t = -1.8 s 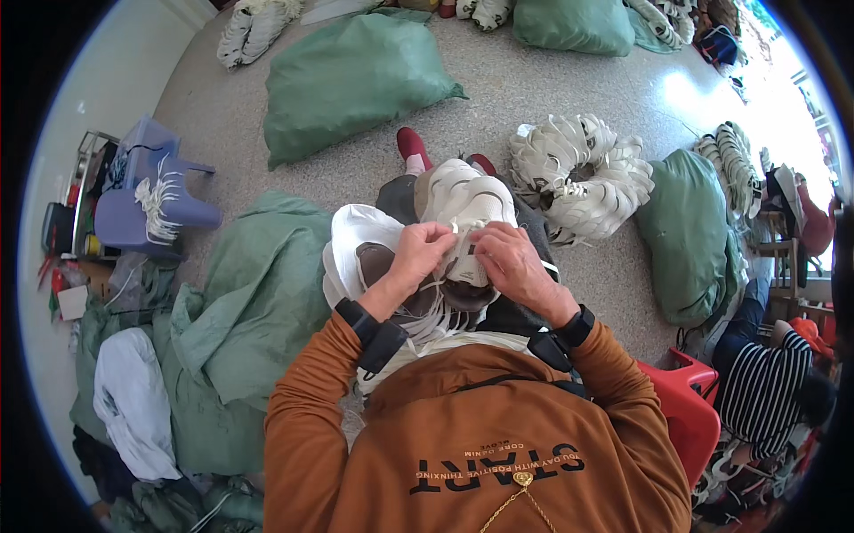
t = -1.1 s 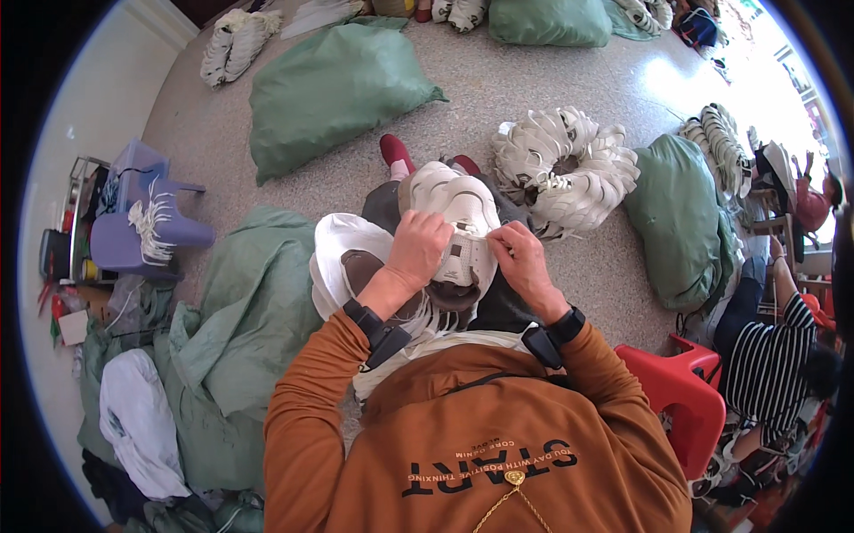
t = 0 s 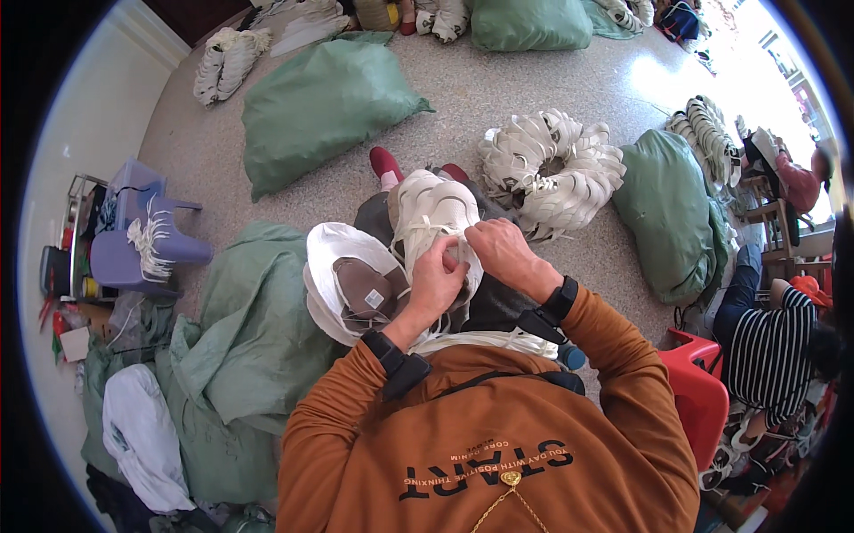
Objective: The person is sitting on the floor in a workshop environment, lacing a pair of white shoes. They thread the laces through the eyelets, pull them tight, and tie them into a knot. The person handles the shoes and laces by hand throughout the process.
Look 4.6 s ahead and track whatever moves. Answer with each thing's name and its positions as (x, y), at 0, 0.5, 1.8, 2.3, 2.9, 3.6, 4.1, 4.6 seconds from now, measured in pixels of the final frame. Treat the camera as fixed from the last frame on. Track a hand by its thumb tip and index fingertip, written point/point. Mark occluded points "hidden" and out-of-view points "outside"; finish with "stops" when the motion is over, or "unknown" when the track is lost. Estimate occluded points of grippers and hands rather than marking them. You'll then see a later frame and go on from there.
white flat shoelace: (444, 231) (442, 231) (433, 243) (444, 234) (447, 237) (433, 263) (438, 233) (432, 231)
left hand: (466, 267)/(459, 245) (465, 268)/(460, 244) (321, 310)/(327, 311) (443, 262)/(439, 248) (445, 247)/(441, 244) (375, 391)/(378, 385) (431, 246)/(425, 225) (424, 238)/(423, 236)
right hand: (479, 247)/(476, 243) (471, 241)/(475, 239) (461, 247)/(465, 230) (463, 239)/(470, 226) (466, 249)/(473, 251) (458, 257)/(463, 238) (455, 249)/(449, 243) (441, 244)/(443, 243)

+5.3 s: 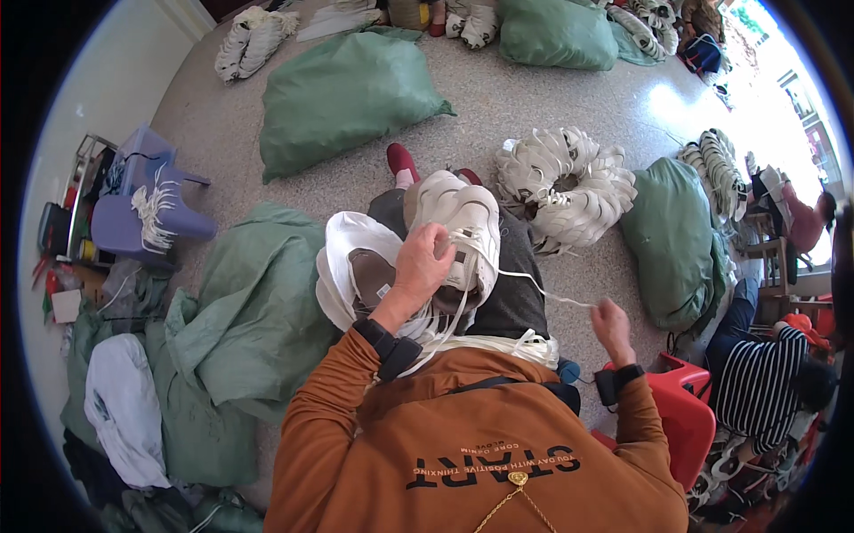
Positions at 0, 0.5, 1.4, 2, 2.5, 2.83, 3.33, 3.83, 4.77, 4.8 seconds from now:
white flat shoelace: (478, 249) (472, 243) (472, 254) (468, 267) (466, 258) (474, 247) (461, 241) stops
left hand: (450, 245)/(443, 239) (463, 230)/(456, 229) (452, 247)/(446, 238) (466, 271)/(463, 257) (457, 232)/(464, 221) (350, 231)/(361, 230) (206, 193)/(204, 195) (429, 232)/(432, 231) (457, 252)/(450, 248) (460, 257)/(453, 253)
right hand: (595, 311)/(599, 312) (483, 258)/(488, 249) (516, 313)/(519, 326) (456, 342)/(469, 342) (472, 332)/(483, 331) (568, 302)/(569, 321) (686, 273)/(679, 280) (553, 261)/(546, 259) (495, 260)/(495, 265) (494, 260)/(495, 263)

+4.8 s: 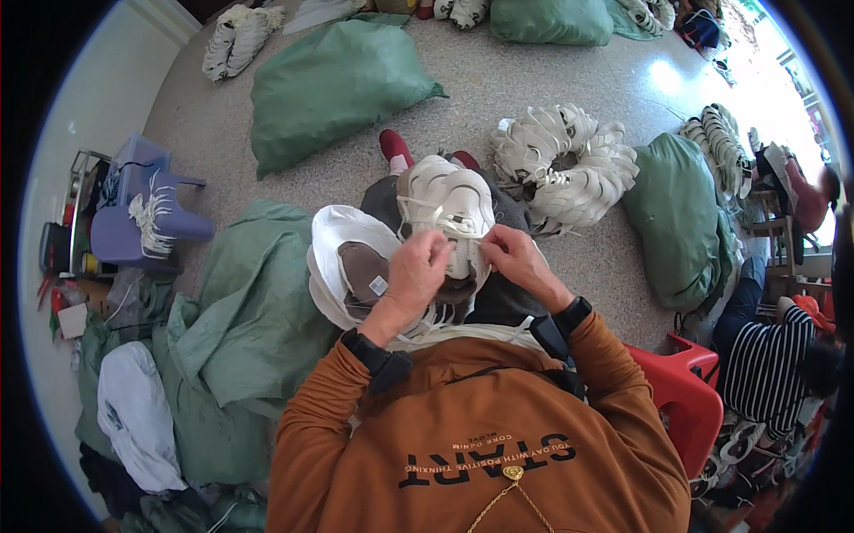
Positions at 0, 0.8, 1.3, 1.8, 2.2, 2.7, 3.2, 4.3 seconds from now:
left hand: (451, 246)/(443, 242) (456, 244)/(465, 243) (429, 254)/(436, 249) (407, 261)/(407, 250) (442, 241)/(446, 229) (440, 235)/(435, 225) (438, 238)/(432, 222) (449, 251)/(450, 244)
right hand: (487, 246)/(488, 250) (468, 256)/(475, 241) (485, 252)/(484, 237) (479, 237)/(482, 228) (472, 252)/(477, 246) (461, 262)/(464, 260) (462, 264)/(460, 280) (469, 263)/(482, 260)

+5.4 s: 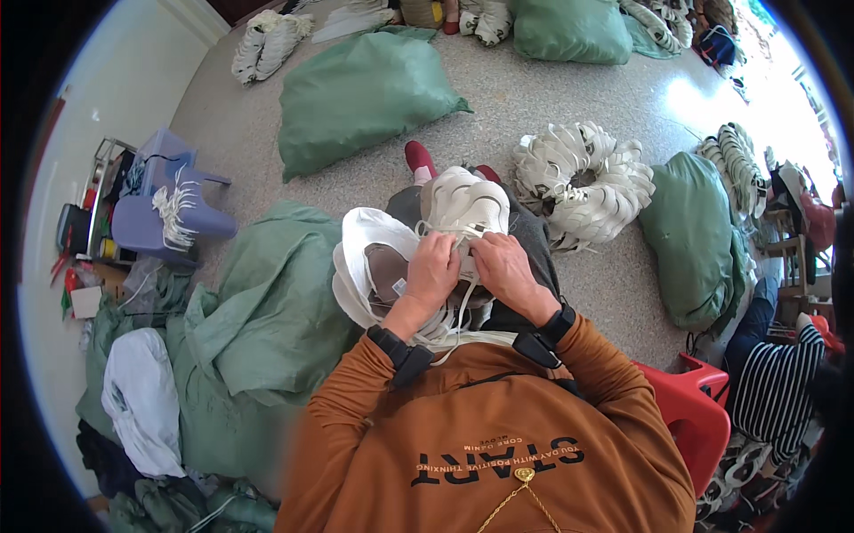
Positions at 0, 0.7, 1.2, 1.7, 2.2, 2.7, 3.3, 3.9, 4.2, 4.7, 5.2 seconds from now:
white sneaker upper with brown lining: (475, 237) (482, 241) (479, 240) (478, 242) (481, 243) (478, 244) (473, 241) (484, 241) (492, 275) (484, 239) (484, 243)
white flat shoelace: (466, 235) (490, 249) (480, 242) (485, 245) (481, 247) (483, 251) (477, 245) (481, 248) (361, 241) (472, 244) (489, 250)
left hand: (459, 252)/(452, 237) (459, 253)/(455, 248) (451, 226)/(449, 212) (477, 245)/(473, 252) (458, 250)/(452, 245) (456, 248)/(453, 241) (457, 268)/(458, 274) (480, 257)/(484, 250) stops
right hand: (476, 254)/(475, 248) (626, 306)/(629, 309) (498, 267)/(510, 245) (490, 270)/(504, 244) (515, 266)/(528, 277) (551, 281)/(557, 288) (515, 262)/(515, 260) (515, 287)/(522, 295) (378, 243)/(369, 255) (480, 255)/(490, 256) (548, 281)/(550, 282)

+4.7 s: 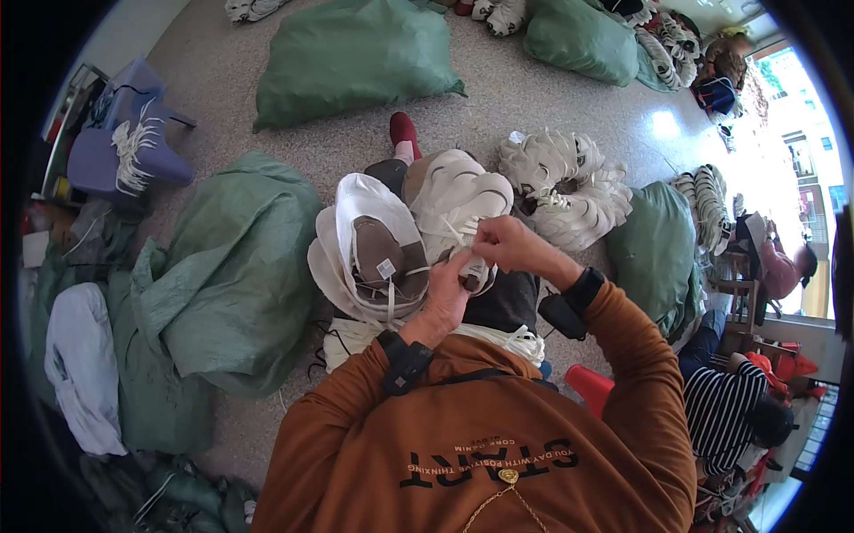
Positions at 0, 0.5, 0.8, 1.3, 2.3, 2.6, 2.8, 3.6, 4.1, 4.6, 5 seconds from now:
white flat shoelace: (466, 235) (478, 243) (476, 232) (462, 232) (471, 234) (471, 235) (485, 246) (477, 243) (490, 249) (484, 243) (487, 250)
left hand: (464, 247)/(472, 246) (468, 247)/(471, 243) (472, 250)/(473, 242) (471, 248)/(469, 241) (469, 246)/(473, 242) (464, 248)/(470, 241) (466, 248)/(471, 241) (463, 300)/(466, 300) (451, 305)/(449, 283) (445, 289)/(436, 278) (453, 270)/(453, 266)
right hand: (474, 248)/(482, 251) (534, 284)/(535, 286) (501, 219)/(500, 221) (472, 236)/(473, 232) (491, 255)/(500, 252) (494, 256)/(502, 263) (582, 287)/(588, 291) (499, 238)/(494, 257) (568, 278)/(565, 282) (512, 257)/(510, 249) (534, 274)/(530, 280)

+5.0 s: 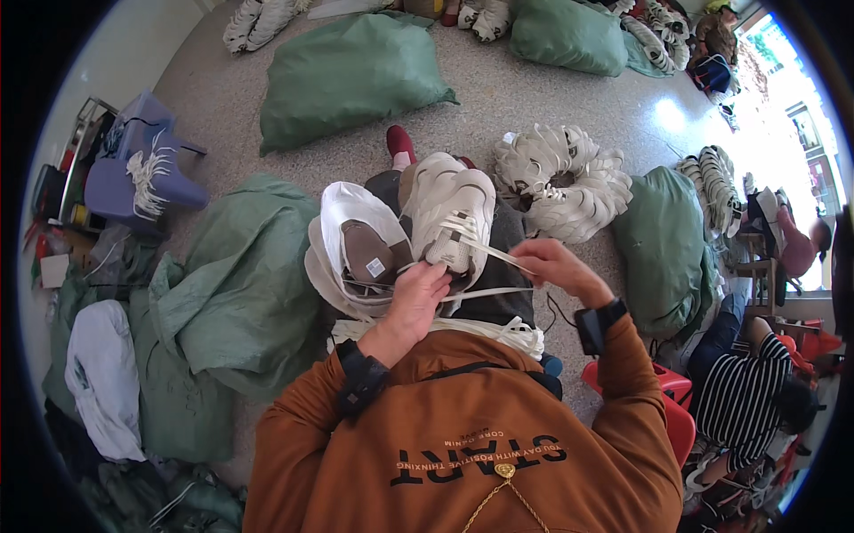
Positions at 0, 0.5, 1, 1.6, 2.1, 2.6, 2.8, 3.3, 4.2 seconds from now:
white flat shoelace: (474, 243) (491, 242) (475, 240) (467, 235) (462, 230) (457, 224) (457, 228) (401, 221) (457, 233)
left hand: (441, 264)/(443, 262) (450, 245)/(447, 234) (456, 252)/(457, 243) (452, 255)/(460, 247) (457, 256)/(460, 243) (463, 261)/(460, 245) (463, 261)/(461, 247) (459, 256)/(461, 246) (370, 205)/(382, 198)
right hand: (522, 262)/(520, 269) (715, 271)/(711, 292) (506, 257)/(498, 256) (475, 254)/(478, 263) (473, 245)/(475, 242) (461, 242)/(466, 237) (458, 239)/(465, 235) (223, 69)/(222, 48) (526, 242)/(529, 264)

